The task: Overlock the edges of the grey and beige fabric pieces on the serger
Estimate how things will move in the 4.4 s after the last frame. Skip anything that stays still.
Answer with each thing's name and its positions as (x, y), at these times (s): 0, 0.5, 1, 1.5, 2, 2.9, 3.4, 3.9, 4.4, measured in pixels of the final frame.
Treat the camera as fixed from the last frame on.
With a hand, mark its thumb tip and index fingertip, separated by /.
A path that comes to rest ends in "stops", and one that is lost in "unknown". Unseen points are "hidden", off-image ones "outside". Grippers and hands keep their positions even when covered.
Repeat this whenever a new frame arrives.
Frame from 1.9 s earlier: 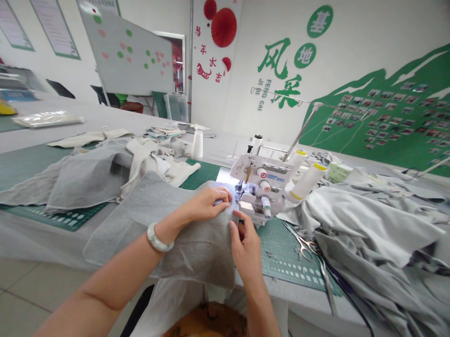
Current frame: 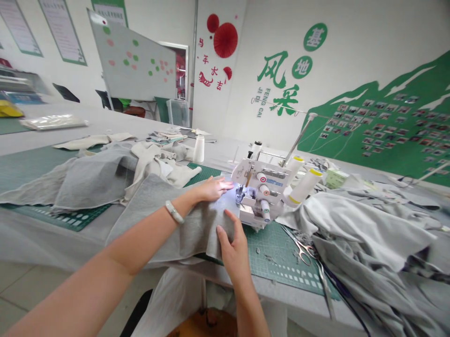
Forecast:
grey square fabric piece: (184, 227) (171, 208) (168, 202) (174, 199) (169, 196) (170, 200) (172, 198) stops
left hand: (225, 191)/(234, 188) (229, 193)/(234, 191) (232, 204)/(231, 181) (232, 200)/(232, 176) unknown
right hand: (222, 226)/(224, 211) (222, 225)/(222, 210) (219, 226)/(220, 212) (223, 230)/(228, 216) (213, 226)/(218, 214) (213, 225)/(220, 209) (211, 221)/(218, 204) (211, 219)/(218, 199) (211, 218)/(218, 197)

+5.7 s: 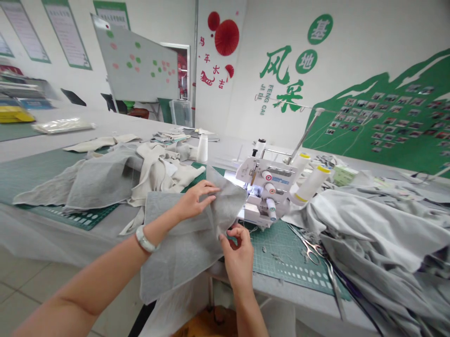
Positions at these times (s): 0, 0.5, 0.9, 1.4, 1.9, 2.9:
grey square fabric piece: (188, 234) (192, 236) (196, 246) (201, 251) (202, 251) (207, 250)
left hand: (214, 197)/(221, 190) (203, 183)/(202, 170) (196, 180)/(194, 175) (188, 186)/(187, 181) (236, 216)/(242, 207) (240, 221)/(248, 212)
right hand: (222, 235)/(228, 236) (228, 239)/(228, 233) (242, 241)/(243, 232) (237, 244)/(238, 233) (230, 253)/(230, 242) (237, 248)/(237, 239)

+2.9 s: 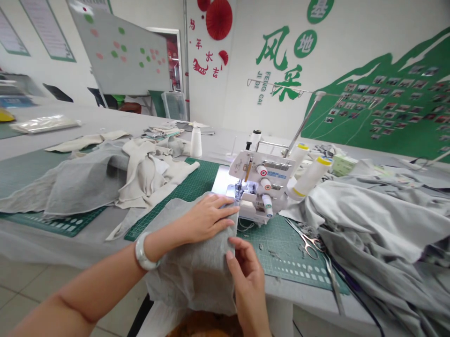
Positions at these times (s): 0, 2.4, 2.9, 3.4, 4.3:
grey square fabric piece: (197, 256) (194, 251) (192, 250) (192, 247) (193, 246)
left hand: (233, 222)/(242, 212) (245, 156)/(245, 160) (248, 157)/(249, 156) (249, 156)/(248, 157) unknown
right hand: (230, 251)/(230, 240) (235, 217)/(233, 205) (235, 212)/(235, 202) (236, 211)/(230, 202) (234, 212)/(230, 202)

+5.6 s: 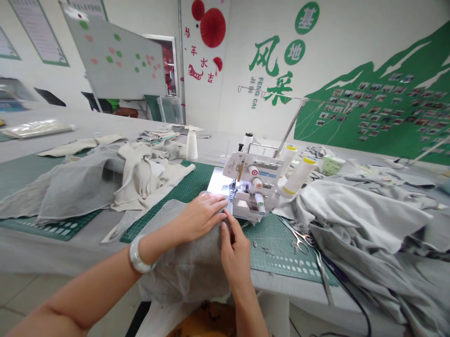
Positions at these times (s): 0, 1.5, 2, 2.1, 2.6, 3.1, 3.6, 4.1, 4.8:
grey square fabric piece: (188, 256) (187, 262) (184, 257) (185, 257) (186, 255) (185, 251) (186, 248) (186, 246) (188, 238)
left hand: (226, 215)/(230, 204) (220, 211)/(224, 200) (221, 207)/(227, 198) (223, 209)/(229, 201) (223, 208)/(228, 199) (223, 207)/(227, 196) (223, 214)/(227, 204) (222, 211)/(227, 201) (223, 203)/(227, 195)
right hand: (224, 225)/(222, 211) (222, 233)/(219, 217) (223, 237)/(221, 220) (223, 237)/(221, 220) (225, 239)/(223, 221) (221, 241)/(219, 223) (220, 243)/(219, 224) (219, 244)/(218, 225) unknown

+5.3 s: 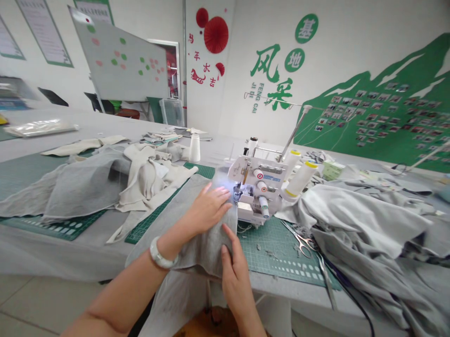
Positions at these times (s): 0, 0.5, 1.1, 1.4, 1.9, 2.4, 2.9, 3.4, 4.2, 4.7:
grey square fabric piece: (193, 236) (189, 223) (190, 213) (190, 211) (191, 204) (193, 196) (193, 192) (198, 185) (202, 179) (202, 176)
left hand: (231, 205)/(233, 197) (227, 203)/(233, 196) (228, 204)/(234, 200) (230, 204)/(234, 197) (228, 204)/(234, 200) (228, 199)/(233, 196) (226, 201)/(232, 200) (221, 197)/(231, 195) (222, 190)/(229, 189) (217, 190)/(216, 194)
right hand: (225, 246)/(223, 226) (223, 244)/(221, 225) (223, 239)/(222, 221) (224, 239)/(224, 222) (223, 230)/(221, 217) (221, 231)/(225, 212) (217, 231)/(222, 209) (212, 227)/(219, 205) (212, 222)/(220, 200) (217, 222)/(219, 203)

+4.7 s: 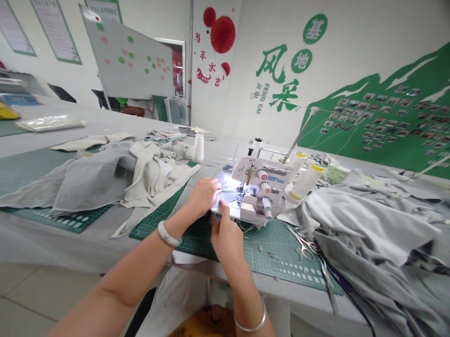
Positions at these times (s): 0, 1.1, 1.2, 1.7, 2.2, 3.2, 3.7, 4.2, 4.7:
grey square fabric piece: (205, 176) (204, 217) (203, 219) (198, 211) (185, 220) (191, 247) (198, 251) stops
left hand: (220, 190)/(219, 194) (189, 194)/(202, 181) (184, 198)/(198, 186) (179, 188)/(173, 191) (179, 200)/(177, 201) (194, 188)/(194, 191) (251, 160)/(248, 164) (249, 161)/(248, 164) (246, 156)/(242, 164)
right hand: (219, 222)/(222, 203) (236, 223)/(233, 210) (236, 223)/(233, 210) (237, 221)/(235, 209) (237, 228)/(232, 212) (237, 218)/(233, 208) stops

